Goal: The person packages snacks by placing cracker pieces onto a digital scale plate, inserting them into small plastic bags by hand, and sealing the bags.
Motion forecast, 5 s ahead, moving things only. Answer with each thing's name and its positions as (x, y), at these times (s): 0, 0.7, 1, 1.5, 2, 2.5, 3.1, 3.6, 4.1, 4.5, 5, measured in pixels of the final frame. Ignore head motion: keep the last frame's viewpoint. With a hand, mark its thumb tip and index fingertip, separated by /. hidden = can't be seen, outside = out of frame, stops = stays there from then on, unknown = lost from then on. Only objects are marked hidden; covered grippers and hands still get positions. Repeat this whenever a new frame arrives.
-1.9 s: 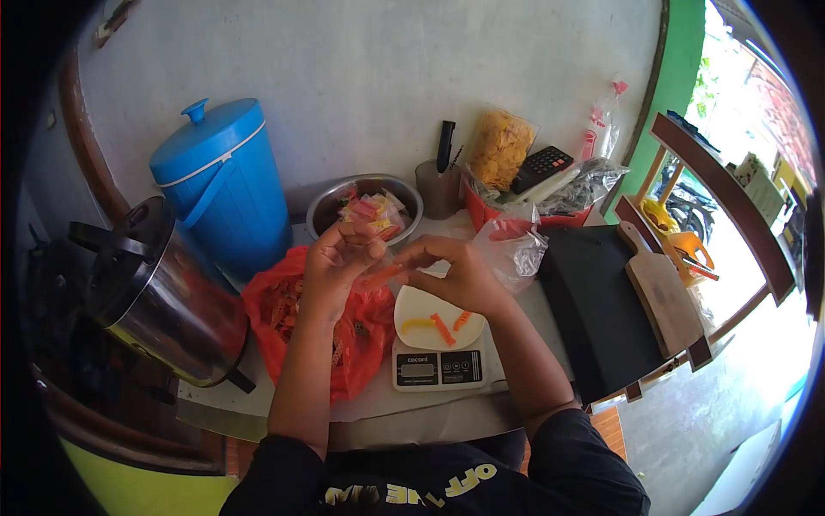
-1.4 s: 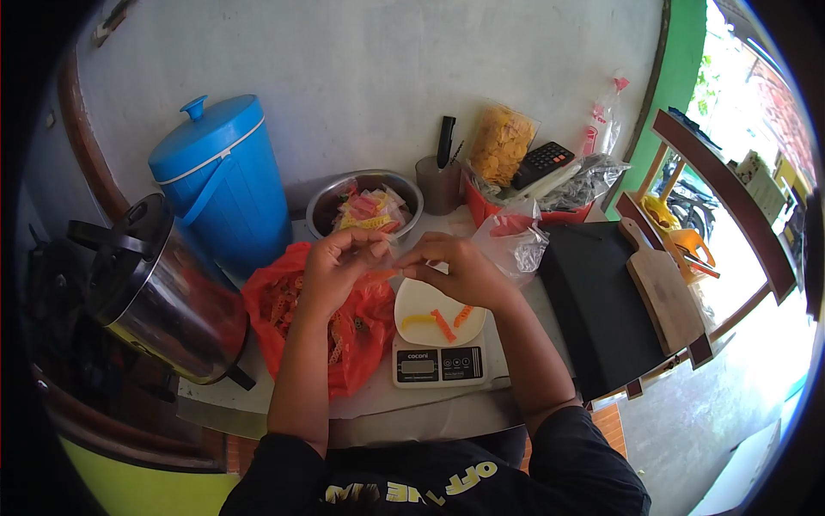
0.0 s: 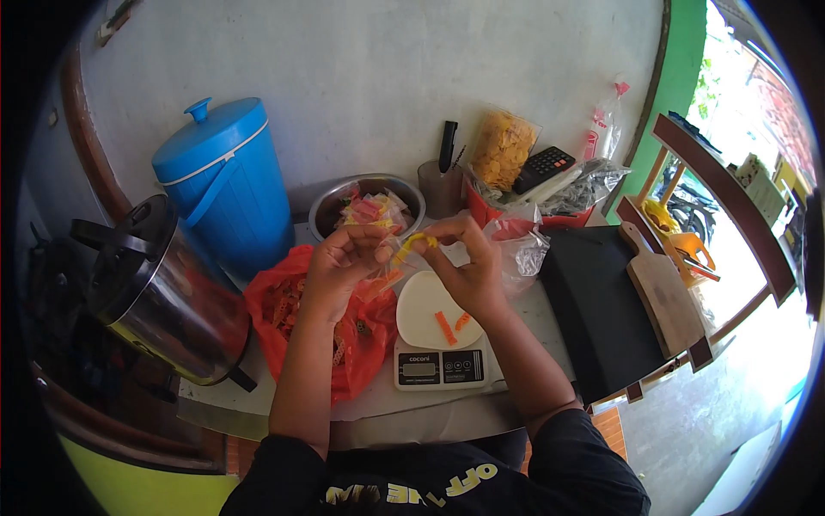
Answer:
small clear plastic bag: (382, 273) (384, 276) (386, 272) (386, 268) (383, 283) (396, 273) (391, 266) (369, 258) (383, 265) (391, 267) (392, 268)
orange cracker stick: (383, 283) (381, 291) (381, 287) (388, 279) (383, 295) (401, 282) (378, 278) (361, 274) hidden hidden hidden
yellow lattice cracker: (410, 244) (401, 262) (397, 267) (398, 252) (379, 282) (391, 274) (392, 269) (359, 261) (383, 270) (395, 270) (394, 273)
orange cracker stick: (446, 328) (446, 328) (446, 328) (446, 328) (446, 328) (446, 328) (446, 328) (449, 323) (427, 236) (408, 253) hidden
left hand: (385, 252)/(382, 232) (386, 249)/(382, 235) (386, 250)/(377, 236) (392, 250)/(392, 239) (393, 253)/(392, 249) (390, 244)/(389, 240) (390, 244)/(388, 243) (360, 229)/(360, 226) (387, 252)/(377, 236) (393, 251)/(383, 237) (391, 250)/(388, 238)
right hand: (420, 247)/(432, 231) (429, 263)/(419, 248) (427, 264)/(423, 251) (420, 264)/(426, 247) (409, 292)/(405, 268) (416, 272)/(410, 256) (416, 271)/(408, 256) (439, 323)/(435, 303) (448, 228)/(446, 210) (419, 253)/(425, 234) (414, 265)/(412, 255)

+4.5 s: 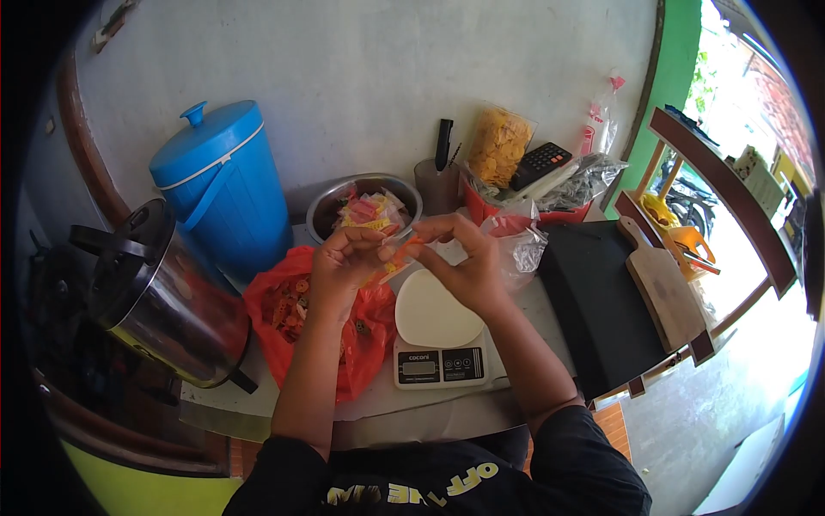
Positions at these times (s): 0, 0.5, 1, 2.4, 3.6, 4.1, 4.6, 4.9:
small clear plastic bag: (387, 266) (388, 266) (386, 269) (382, 267) (386, 277) (400, 276) (405, 285) (392, 283)
orange cracker stick: hidden hidden hidden hidden (385, 290) (408, 285) (416, 291) hidden
yellow lattice cracker: (391, 268) (390, 271) hidden (372, 276) (377, 282) (392, 284) (401, 293) (387, 293)
orange cracker stick: (404, 252) hidden hidden hidden (370, 274) (380, 285) (388, 293) hidden
orange lattice cracker: hidden hidden hidden (430, 228) (399, 265) (403, 270) (412, 283) (416, 281)
left hand: (389, 249)/(379, 235) (386, 249)/(384, 237) (385, 246)/(383, 237) (382, 255)/(368, 232) (387, 251)/(377, 236) (392, 242)/(394, 235) (396, 249)/(398, 245) (395, 251)/(396, 248)
right hand: (415, 251)/(420, 232) (410, 263)/(408, 253) (406, 275)/(401, 264) (446, 230)/(451, 211) (420, 257)/(419, 243) (422, 251)/(426, 237) (416, 257)/(415, 243) (413, 276)/(413, 260)

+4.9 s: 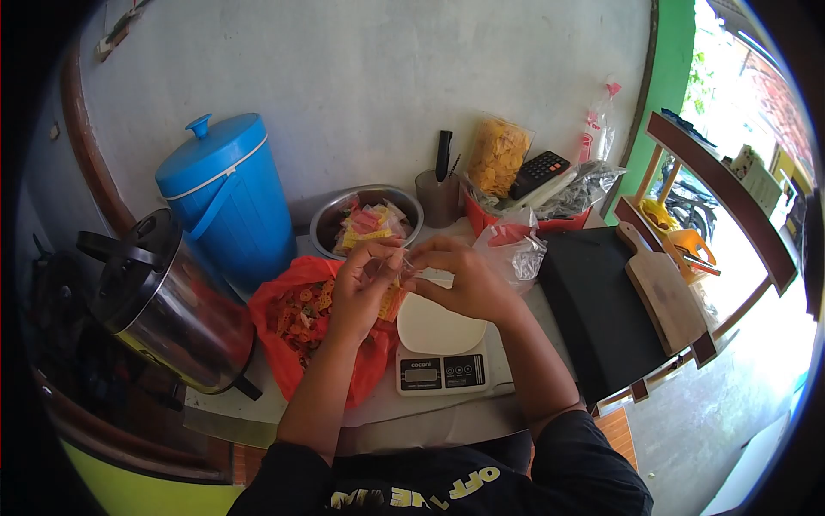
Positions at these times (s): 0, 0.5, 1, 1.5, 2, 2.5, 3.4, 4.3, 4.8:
small clear plastic bag: (393, 292) (413, 277) (397, 264) (407, 276) (406, 280) (408, 282) (406, 277) (404, 296) (336, 229)
yellow lattice cracker: (388, 301) (411, 283) (394, 266) (405, 291) (403, 287) (407, 287) (405, 283) (407, 298) hidden
left hand: (396, 260)/(397, 257) (404, 260)/(405, 248) (409, 280)/(401, 244) (405, 263)/(404, 252) (399, 260)/(397, 255) (401, 264)/(394, 262) (402, 266)/(392, 263) (306, 248)/(313, 246) (232, 252)/(243, 247)
right hand: (413, 284)/(413, 269) (427, 267)/(430, 252) (425, 282)/(424, 259) (425, 259)/(428, 247) (424, 264)/(432, 257) (419, 267)/(423, 257) (415, 268)/(422, 260) (420, 278)/(423, 269) (391, 217)/(388, 210)

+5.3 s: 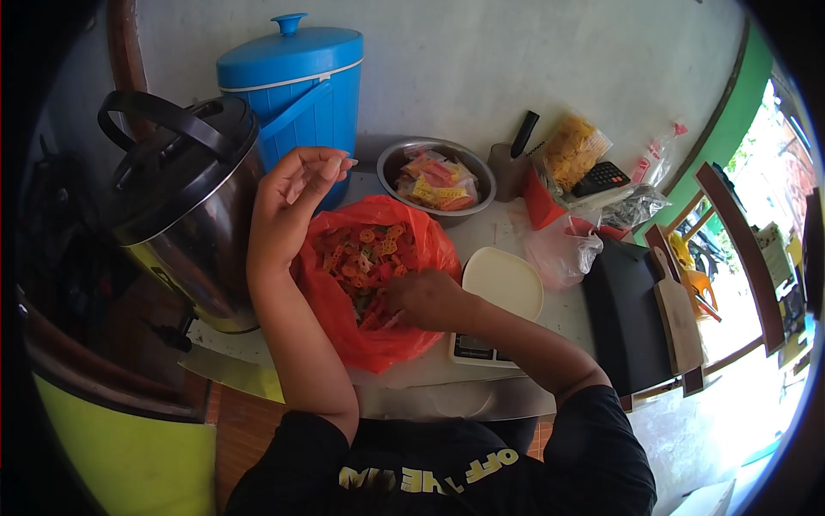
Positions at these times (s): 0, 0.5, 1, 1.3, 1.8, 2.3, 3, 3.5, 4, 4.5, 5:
red plastic bag of crackers: (374, 280) (374, 280) (375, 277) (379, 255) (379, 279) stops
white cracker stick: (392, 319) (480, 264) (507, 264) stops
orange cracker stick: hidden hidden hidden hidden hidden (385, 252) (504, 280) stops
red lattice cracker: hidden hidden hidden hidden hidden hidden hidden (472, 253) (511, 269) stops
right hand: (401, 315)/(396, 307) (494, 269)/(491, 259) (401, 339)/(389, 328) (404, 297)/(390, 272) (394, 300)/(392, 294) (409, 267)/(408, 253) (388, 286)/(378, 275) (487, 267)/(479, 251) (369, 333)/(372, 316) (364, 356)/(353, 330) (351, 297)/(332, 275)

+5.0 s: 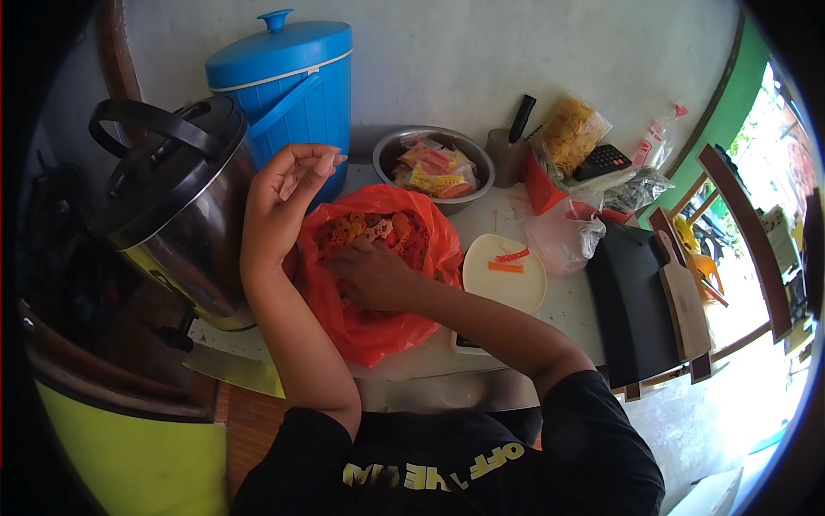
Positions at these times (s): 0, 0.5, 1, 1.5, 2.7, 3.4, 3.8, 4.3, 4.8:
yellow lattice cracker: hidden hidden hidden (380, 272) (520, 283) stops
small clear plastic bag: hidden hidden hidden hidden hidden (599, 203) (554, 186) (533, 192) (495, 195)
left hand: (329, 158)/(335, 155) (329, 158)/(335, 156) (332, 158)/(338, 157) (348, 159)/(352, 159) (459, 182)/(451, 175) (510, 189)/(508, 175) (533, 207)/(525, 197) (528, 198)/(522, 192) (503, 200)/(490, 174)
right hand: (350, 290)/(329, 268) (371, 274)/(369, 264) (365, 282)/(358, 273) (403, 273)/(402, 264) (564, 240)/(564, 230) (609, 206)/(608, 198) (571, 196)/(566, 188) (543, 210)/(544, 201) (509, 257)/(500, 249)

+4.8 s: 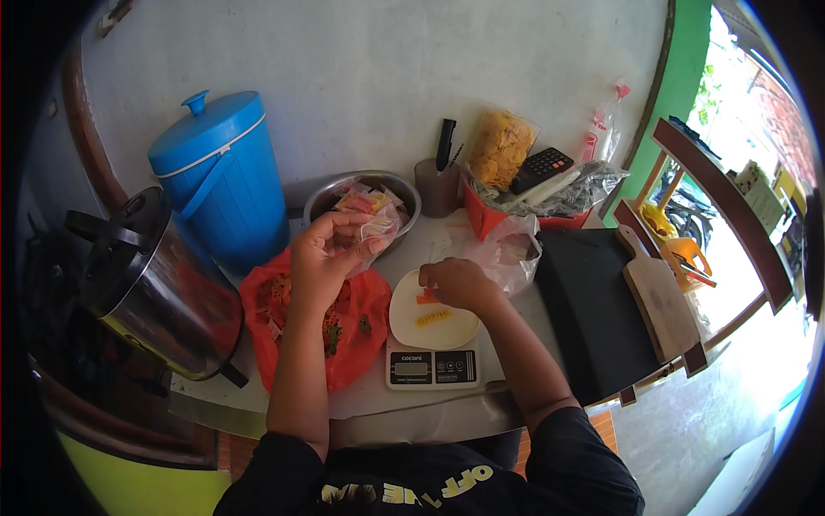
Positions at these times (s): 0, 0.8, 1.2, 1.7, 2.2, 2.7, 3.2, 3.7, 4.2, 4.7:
white cracker stick: (436, 283) (436, 283) (436, 283) (436, 283) (436, 283) (439, 281) (432, 233) (430, 250) (388, 261) (357, 240)
red lattice cracker: (431, 292) (433, 227) (415, 244) (389, 277) (387, 284) (380, 263) (378, 265) (389, 283) (372, 270) (355, 258)
small clear plastic bag: (373, 240) (399, 253) (394, 270) (398, 271) (400, 266) (390, 253) (387, 253) (396, 270) (395, 253) (363, 238)
left hand: (380, 243)/(365, 220) (402, 261)/(393, 229) (404, 267)/(399, 241) (404, 258)/(402, 246) (400, 247)/(404, 245) (386, 244)/(384, 234) (384, 244)/(375, 227) (401, 258)/(399, 243) (388, 241)/(387, 234) (352, 220)/(348, 213)
right hand: (436, 290)/(426, 283) (454, 232)/(457, 219) (436, 249)/(437, 236) (436, 268)/(425, 260) (434, 265)/(428, 259) (453, 274)/(453, 271) (445, 251)/(440, 238) (441, 256)/(446, 235) (426, 268)/(423, 246) (425, 307)/(422, 298)

